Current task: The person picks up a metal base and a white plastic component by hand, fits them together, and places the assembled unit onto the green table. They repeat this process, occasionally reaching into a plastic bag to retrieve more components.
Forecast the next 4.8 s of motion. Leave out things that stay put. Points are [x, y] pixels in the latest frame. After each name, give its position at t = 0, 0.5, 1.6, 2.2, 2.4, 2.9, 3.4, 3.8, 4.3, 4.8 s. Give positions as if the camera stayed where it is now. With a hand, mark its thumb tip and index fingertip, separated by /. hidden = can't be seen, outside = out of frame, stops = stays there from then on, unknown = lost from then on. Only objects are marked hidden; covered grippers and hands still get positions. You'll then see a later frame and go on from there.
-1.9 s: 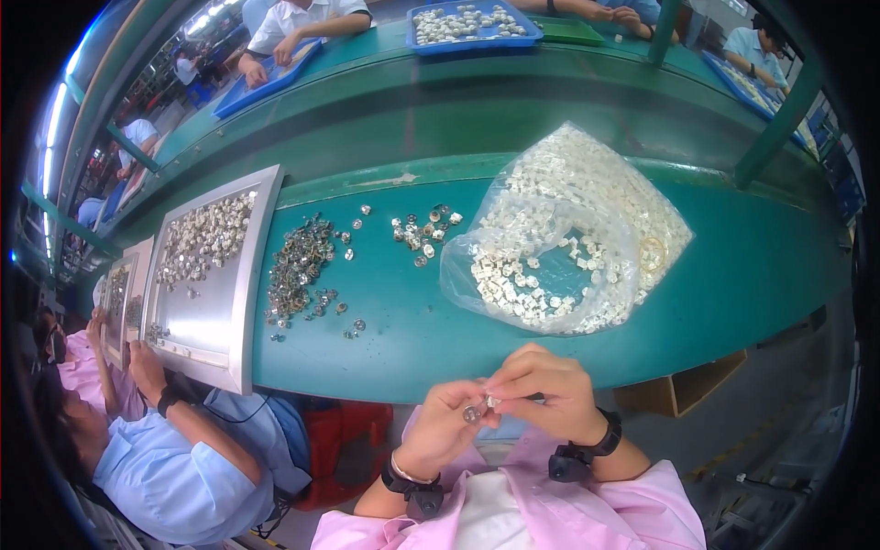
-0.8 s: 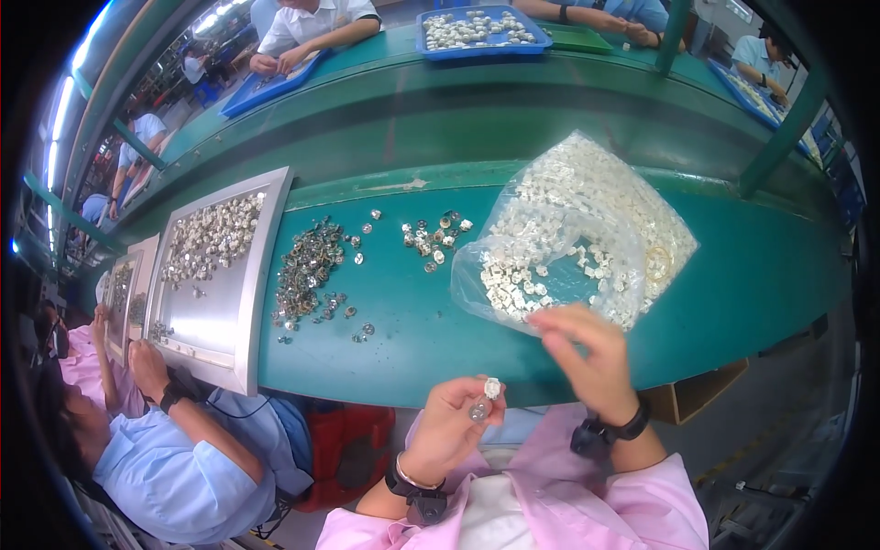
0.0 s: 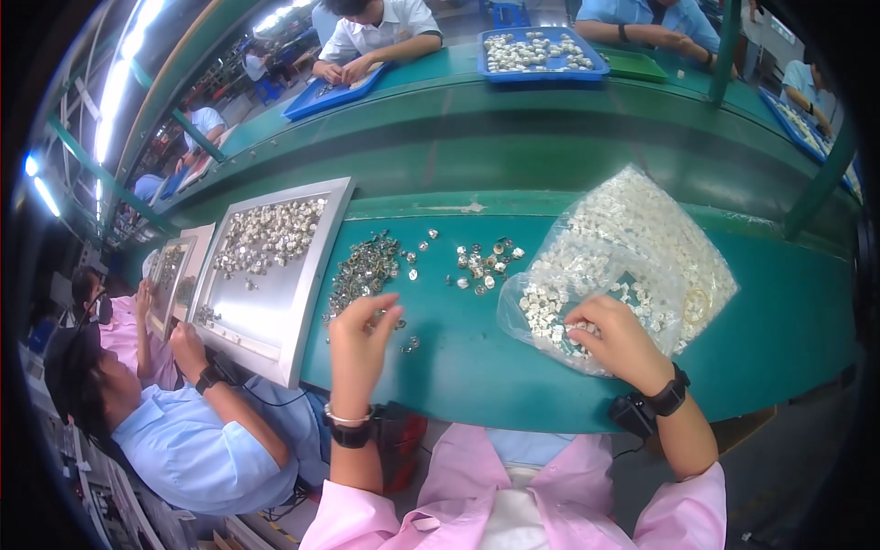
round metal base: [411, 344] [410, 342] [533, 381] [517, 376] [515, 371] [513, 384] [525, 396] [524, 396] [537, 387] [538, 389]
white plastic component: hidden [568, 325] [553, 361] [554, 357] [555, 359] [546, 362] [536, 385] [540, 383] [541, 383] [540, 396]
left hand: [403, 319]/[396, 299] [407, 355]/[401, 336] [528, 394]/[528, 370] [505, 384]/[510, 369] [502, 382]/[505, 365] [517, 389]/[514, 367] [529, 399]/[524, 379] [532, 395]/[532, 377] [535, 391]/[534, 374] [536, 402]/[533, 388]
right hand: [571, 338]/[570, 326] [574, 332]/[568, 317] [549, 374]/[542, 356] [560, 368]/[555, 350] [561, 375]/[555, 352] [554, 375]/[547, 360] [549, 390]/[543, 375] [547, 387]/[543, 371] [550, 383]/[546, 370] [552, 402]/[549, 389]

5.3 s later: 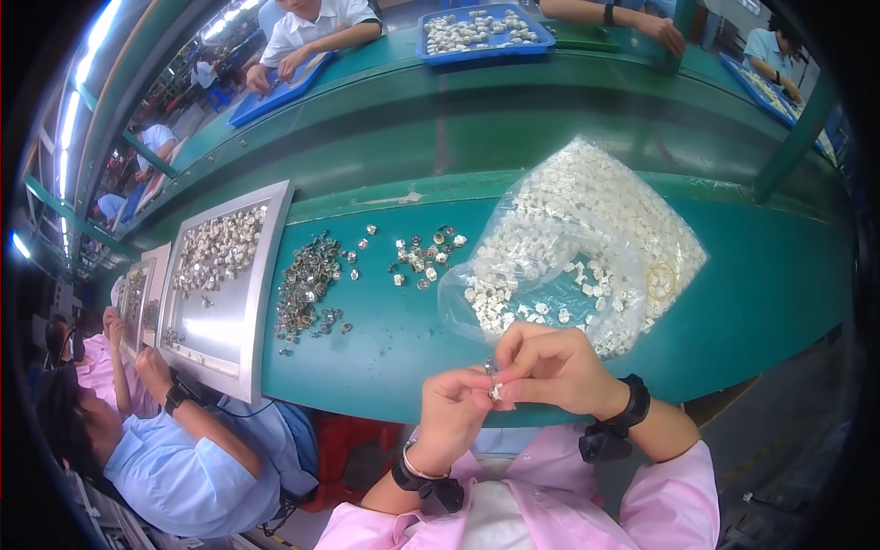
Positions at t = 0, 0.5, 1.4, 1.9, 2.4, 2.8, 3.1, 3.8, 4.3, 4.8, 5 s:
round metal base: [494, 384] [492, 384] [486, 390] [482, 388] [488, 397] [420, 326] [372, 277] stops
white plastic component: [496, 392] [494, 392] [484, 390] [480, 386] [484, 392] [412, 331] [372, 265] stops
round metal base: hidden hidden hidden hidden hidden hidden hidden hidden [397, 301] [462, 366] [472, 368]
white plastic component: hidden hidden hidden hidden hidden hidden hidden hidden [524, 313] [505, 350] [504, 357]
left hand: [485, 397]/[488, 383] [477, 396]/[488, 377] [481, 396]/[488, 367] [476, 388]/[479, 359] [476, 394]/[483, 368] [420, 339]/[416, 316] [351, 327]/[344, 304] [356, 301]/[352, 293] [394, 308]/[398, 297] [449, 369]/[462, 350] [455, 370]/[473, 352]
right hand: [509, 396]/[503, 387] [510, 388]/[502, 374] [506, 391]/[504, 377] [501, 389]/[498, 378] [500, 398]/[500, 385] [519, 347]/[516, 327] [540, 322]/[539, 303] [531, 319]/[540, 310] [529, 323]/[522, 303] [512, 363]/[497, 343] [515, 368]/[498, 347]

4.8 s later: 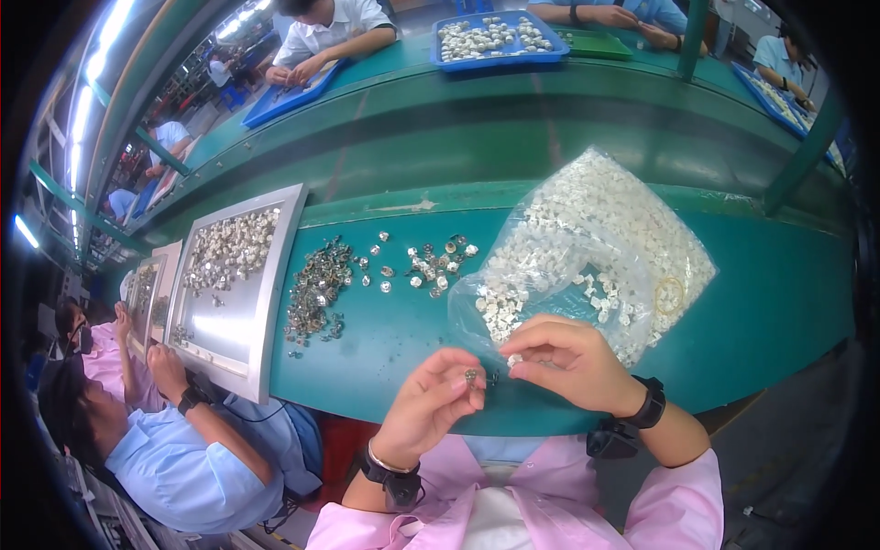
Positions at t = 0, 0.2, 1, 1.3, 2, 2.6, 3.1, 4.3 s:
round metal base: [472, 375] [481, 377] [495, 384] [497, 384] [505, 402] [484, 393] [486, 376] [496, 387]
white plastic component: [514, 360] [512, 368] [512, 369] [513, 375] [501, 383] [497, 381] [501, 380] [499, 390]
left hand: [459, 377]/[472, 360] [464, 379]/[483, 361] [483, 384]/[500, 365] [487, 387]/[498, 366] [495, 392]/[498, 375] [476, 376]/[495, 369] [483, 383]/[501, 379] [484, 386]/[511, 383]
right hand: [520, 373]/[507, 354] [524, 379]/[508, 358] [523, 386]/[515, 373] [526, 382]/[523, 370] [515, 393]/[507, 383] [510, 388]/[497, 369] [512, 389]/[499, 368] [508, 393]/[504, 378]

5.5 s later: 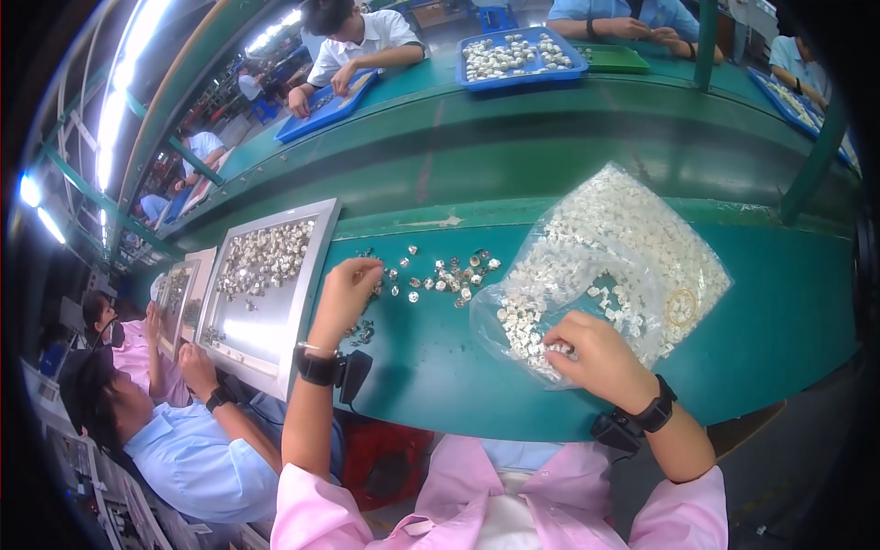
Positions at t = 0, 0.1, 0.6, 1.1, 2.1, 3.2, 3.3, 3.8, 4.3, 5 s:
round metal base: hidden hidden [391, 274] [503, 381] [498, 367] [522, 383] [522, 383] [523, 384] [522, 385] [526, 368]
white plastic component: hidden [554, 336] [552, 329] hidden hidden [537, 361] [535, 360] [536, 359] [522, 382] [524, 362]
left hand: [382, 270]/[383, 268] [389, 276]/[387, 269] [388, 281]/[383, 282] [483, 369]/[482, 359] [482, 369]/[494, 352] [499, 378]/[509, 366] [500, 378]/[509, 366] [508, 385]/[512, 368] [506, 386]/[506, 374] [515, 375]/[514, 358]
right hand: [551, 357]/[551, 341] [552, 346]/[552, 333] [551, 341]/[551, 330] [522, 391]/[523, 378] [536, 364]/[527, 351] [544, 369]/[534, 354] [544, 368]/[534, 350] [542, 373]/[530, 349] [531, 385]/[520, 369] [533, 375]/[530, 356]

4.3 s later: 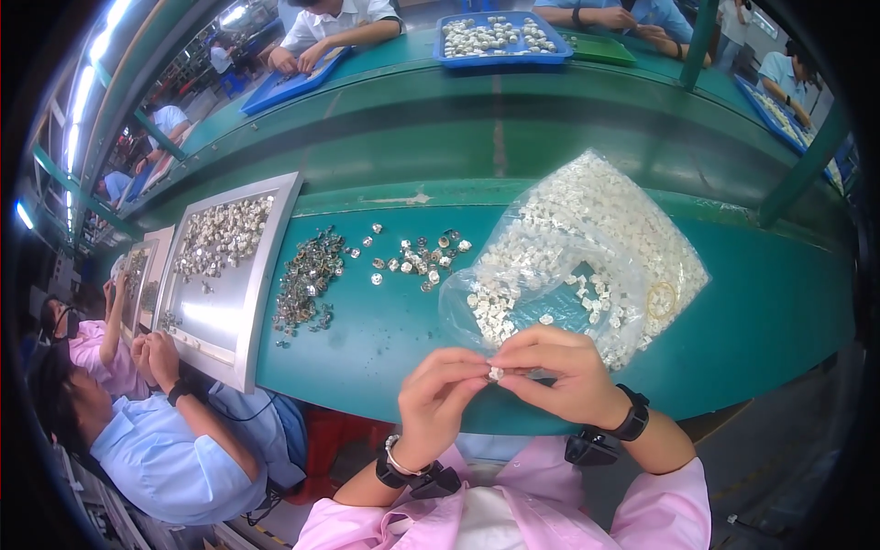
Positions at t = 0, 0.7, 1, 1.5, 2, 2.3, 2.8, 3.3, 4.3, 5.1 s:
round metal base: [495, 375] [500, 357] [495, 375] [498, 382] [492, 381] [478, 384] [480, 386] [494, 396] [401, 302] [401, 302]
white plastic component: [495, 373] [498, 350] [498, 355] [502, 361] [491, 361] [493, 365] [492, 373] [498, 376] [415, 302] [415, 302]
left hand: [479, 378]/[479, 365] [488, 366]/[487, 348] [483, 367]/[485, 347] [484, 375]/[488, 355] [476, 373]/[481, 357] [473, 365]/[482, 349] [474, 375]/[483, 364] [484, 382]/[485, 368] [340, 275]/[338, 262] [345, 254]/[342, 238]
right hand: [508, 377]/[497, 360] [508, 366]/[506, 346] [508, 365]/[502, 347] [506, 369]/[505, 351] [498, 381]/[495, 364] [503, 376]/[496, 355] [506, 380]/[499, 370] [510, 380]/[503, 369] [534, 352]/[533, 341] [535, 333]/[529, 318]

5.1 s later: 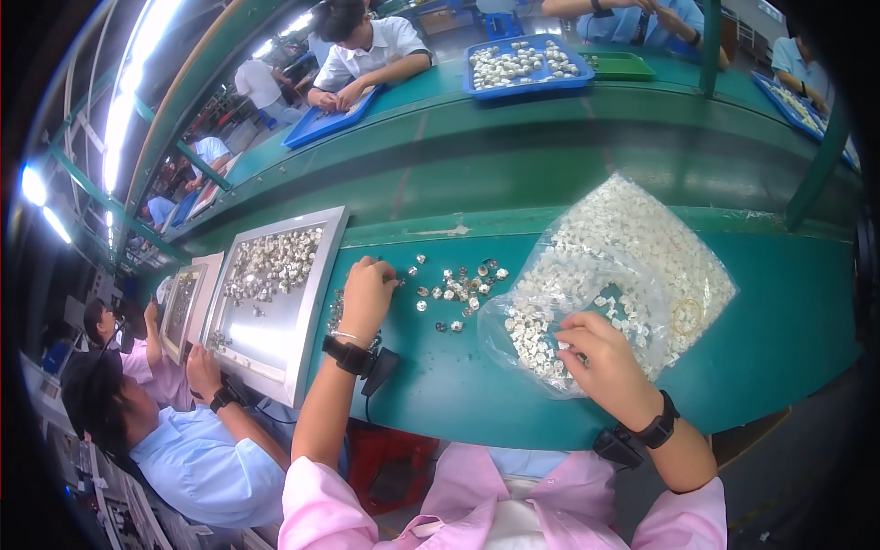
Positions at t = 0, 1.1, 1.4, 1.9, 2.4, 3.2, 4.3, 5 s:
round metal base: [397, 282] [522, 396] [518, 389] [515, 399] [504, 400] [524, 401] stops
white plastic component: [564, 345] [536, 390] [541, 382] [532, 387] [525, 399] [528, 389] [522, 388] [524, 401]
left hand: [391, 283]/[388, 268] [508, 397]/[510, 383] [498, 392]/[506, 379] [506, 403]/[504, 386] [498, 396]/[490, 382] [517, 399]/[519, 383] [513, 398]/[516, 386] [509, 396]/[515, 391]
right hand: [567, 353]/[560, 339] [547, 398]/[536, 383] [548, 396]/[547, 384] [546, 397]/[544, 388] [540, 407]/[536, 398] [539, 398]/[537, 386] [533, 396]/[528, 384] [539, 404]/[533, 396]

